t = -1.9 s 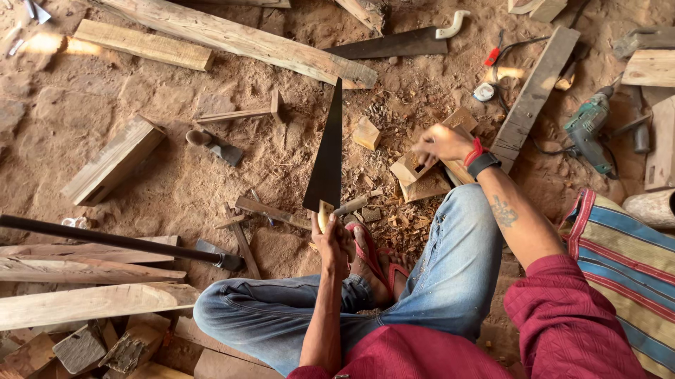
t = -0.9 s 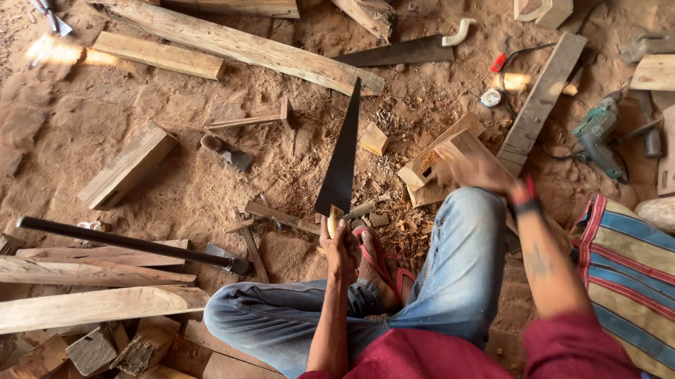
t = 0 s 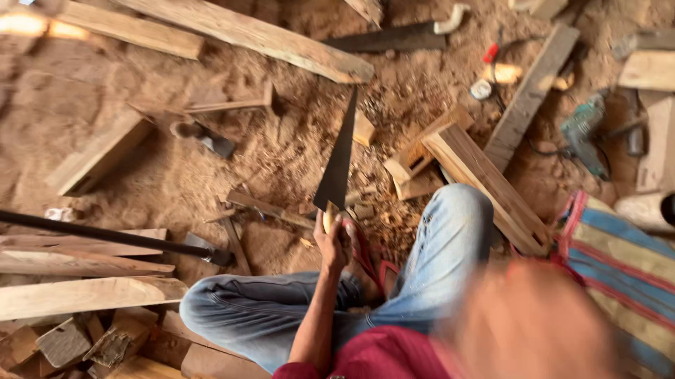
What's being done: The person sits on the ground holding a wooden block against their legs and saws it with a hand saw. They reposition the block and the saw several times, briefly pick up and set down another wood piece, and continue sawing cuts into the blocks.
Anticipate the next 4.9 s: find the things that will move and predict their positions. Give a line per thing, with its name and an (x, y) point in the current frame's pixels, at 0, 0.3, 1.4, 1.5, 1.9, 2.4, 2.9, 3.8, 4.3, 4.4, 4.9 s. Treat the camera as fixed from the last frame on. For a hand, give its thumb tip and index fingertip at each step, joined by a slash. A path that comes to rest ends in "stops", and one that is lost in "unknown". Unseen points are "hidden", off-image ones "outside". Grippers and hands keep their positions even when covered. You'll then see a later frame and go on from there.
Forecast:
hand saw with tapered blade and wooden handle: (339, 168) (330, 164) (340, 170) (348, 168) (387, 199) (423, 170) (429, 160) (449, 137) (459, 124) (453, 132) (447, 142)
long wooden block with a slot near one end: (487, 186) (487, 186) (487, 186) (487, 186) (505, 186) (507, 185) (504, 181) stops
left hand: (339, 218)/(329, 201) (335, 220)/(325, 202) (342, 224)/(334, 208) (348, 226)/(337, 207) (378, 240)/(378, 207) (397, 217)/(402, 190) (401, 207)/(404, 185) (419, 189)/(423, 166) (428, 178)/(435, 155) (425, 185)/(431, 159) (421, 193)/(426, 169)
right hand: (503, 314)/(503, 284) (489, 277)/(459, 264) (492, 143)/(498, 112) (493, 105)/(494, 94) (434, 167)/(457, 129) (427, 169)/(448, 138) (429, 170)/(449, 137) (432, 167)/(450, 136) (433, 168)/(449, 139) (432, 167)/(449, 138) (435, 163)/(450, 134)

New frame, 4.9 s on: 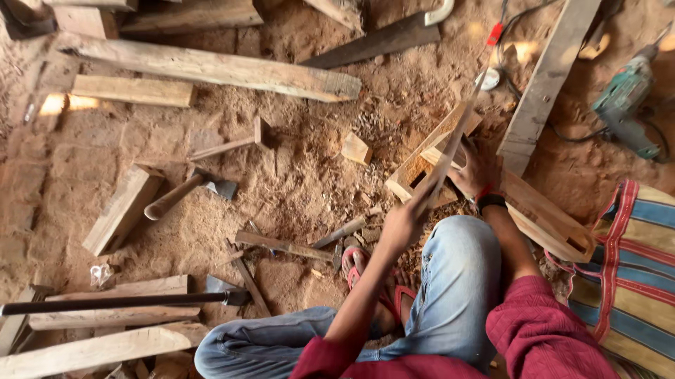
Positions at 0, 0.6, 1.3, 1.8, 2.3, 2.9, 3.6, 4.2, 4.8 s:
hand saw with tapered blade and wooden handle: (450, 149) (436, 177) (427, 191) (410, 213) (449, 150) (469, 120) (462, 127) (433, 176) (390, 237)
left hand: (428, 209)/(430, 182) (413, 236)/(418, 207) (400, 254)/(406, 224) (372, 296)/(380, 269) (418, 210)/(425, 181) (445, 174)/(449, 146) (434, 183)/(440, 157) (402, 240)/(409, 211) (362, 300)/(369, 276)
right hand: (447, 165)/(460, 132) (447, 168)/(461, 132) (444, 169)/(462, 133) (444, 171)/(461, 135) (447, 169)/(464, 136) (446, 166)/(462, 136) (442, 165)/(459, 135) (444, 167)/(466, 130) (449, 168)/(476, 130)

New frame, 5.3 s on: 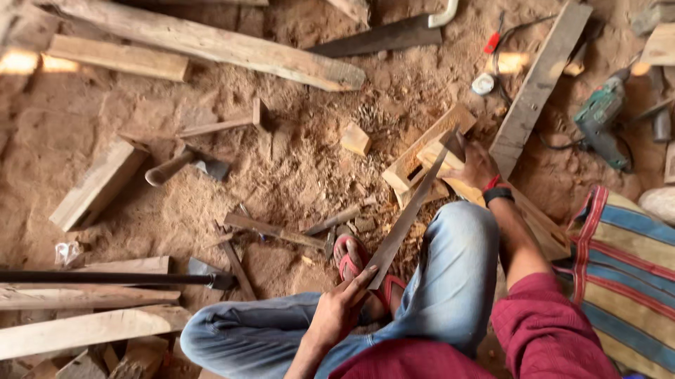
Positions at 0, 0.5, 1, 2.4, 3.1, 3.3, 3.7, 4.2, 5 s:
hand saw with tapered blade and wooden handle: (408, 216) (442, 166) (412, 226) (466, 127) (469, 122) (427, 201) (461, 137) (418, 217) (445, 169)
long wooden block with a slot near one end: (506, 205) (508, 206) (505, 203) (511, 204) (518, 202) (488, 193) (511, 205) stops
left hand: (361, 300)/(371, 267) (414, 228)/(422, 200) (378, 309)/(384, 277) (441, 188)/(444, 157) (441, 183)/(449, 153) (398, 274)/(405, 243) (433, 196)/(441, 168) (386, 291)/(394, 260) (418, 230)/(427, 200)
right hand: (438, 174)/(457, 125) (439, 168)/(457, 133) (444, 168)/(457, 133) (445, 166)/(463, 141) (455, 155)/(467, 140) (449, 163)/(459, 129) (446, 166)/(469, 140) (442, 171)/(466, 138) (444, 168)/(472, 142)

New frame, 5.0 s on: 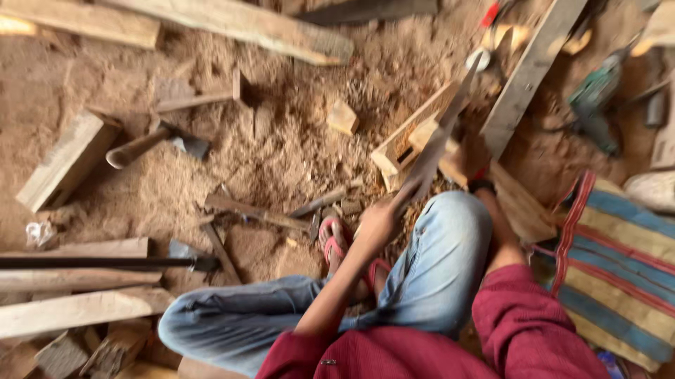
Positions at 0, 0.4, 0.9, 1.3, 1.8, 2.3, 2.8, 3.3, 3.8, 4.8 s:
hand saw with tapered blade and wooden handle: (435, 151) (403, 197) (456, 115) (423, 164) (399, 211) (436, 150) (462, 107) (409, 194) (397, 201) (403, 199)
long wooden block with a slot near one end: (498, 185) (480, 177) (469, 175) (470, 171) (478, 176) (477, 179) (501, 188) (479, 175) (481, 172) (487, 188)
left hand: (404, 212)/(415, 182) (363, 273)/(374, 244) (423, 167)/(432, 138) (400, 219)/(408, 192) (364, 290)/(369, 258) (395, 218)/(411, 187) (427, 164)/(443, 133) (376, 266)/(383, 235) (365, 271)/(374, 243) (373, 268)/(378, 239)
right hand: (434, 148)/(464, 122) (436, 147)/(448, 108) (446, 141)/(458, 125) (442, 148)/(460, 116) (444, 145)/(459, 114) (443, 147)/(461, 115) (437, 150)/(459, 122) (439, 148)/(454, 114) (439, 145)/(450, 116) (424, 160)/(454, 122)

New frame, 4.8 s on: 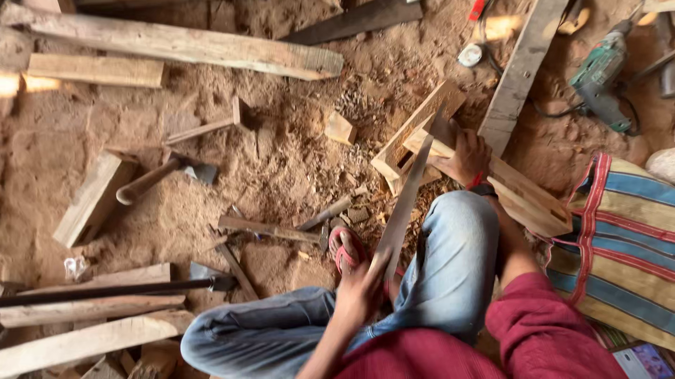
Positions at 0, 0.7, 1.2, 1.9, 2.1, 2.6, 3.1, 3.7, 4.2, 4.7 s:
hand saw with tapered blade and wooden handle: (406, 202) (405, 214) (417, 187) (415, 184) (399, 207) (421, 177) (456, 96) (408, 191) (399, 198) (439, 115)
long wooden block with a slot near one end: (496, 181) (505, 178) (487, 175) (491, 175) (505, 180) (505, 181) (505, 179) (508, 167) (499, 178) (499, 176)
left hand: (383, 273)/(385, 244) (380, 291)/(384, 258) (393, 263)/(397, 230) (390, 258)/(395, 226) (366, 301)/(372, 273) (401, 249)/(404, 218) (436, 154)/(441, 128) (382, 266)/(386, 239) (374, 274)/(373, 244) (428, 170)/(427, 140)
right hand: (428, 160)/(454, 119) (433, 151)/(446, 115) (435, 150)/(451, 112) (436, 150)/(449, 112) (437, 153)/(447, 117) (439, 156)/(461, 125) (442, 152)/(461, 125) (440, 149)/(467, 101) (433, 145)/(449, 107) (431, 141)/(454, 98)

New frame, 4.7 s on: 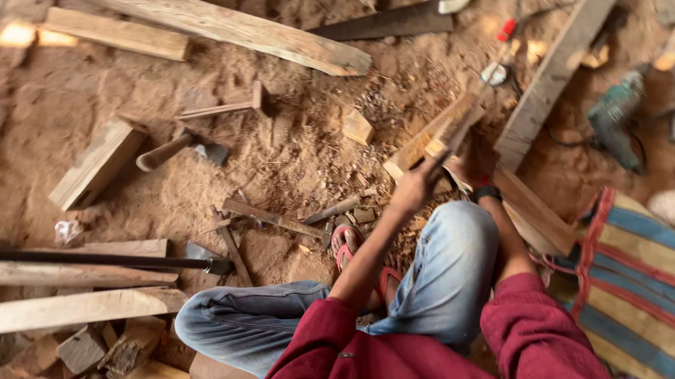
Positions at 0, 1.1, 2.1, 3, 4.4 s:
hand saw with tapered blade and wooden handle: (459, 128) (414, 210) (475, 111) (433, 168) (472, 122)
long wooden block with a slot near one end: (506, 196) (505, 197) (509, 195) (507, 197) (525, 193)
left hand: (440, 181)/(444, 152) (379, 286)/(385, 256) (444, 168)/(451, 141) (408, 219)/(418, 185) (428, 191)/(441, 158)
right hand: (444, 153)/(472, 114) (440, 159)/(470, 118) (449, 149)/(479, 108) (462, 140)/(475, 109) (449, 153)/(478, 110)

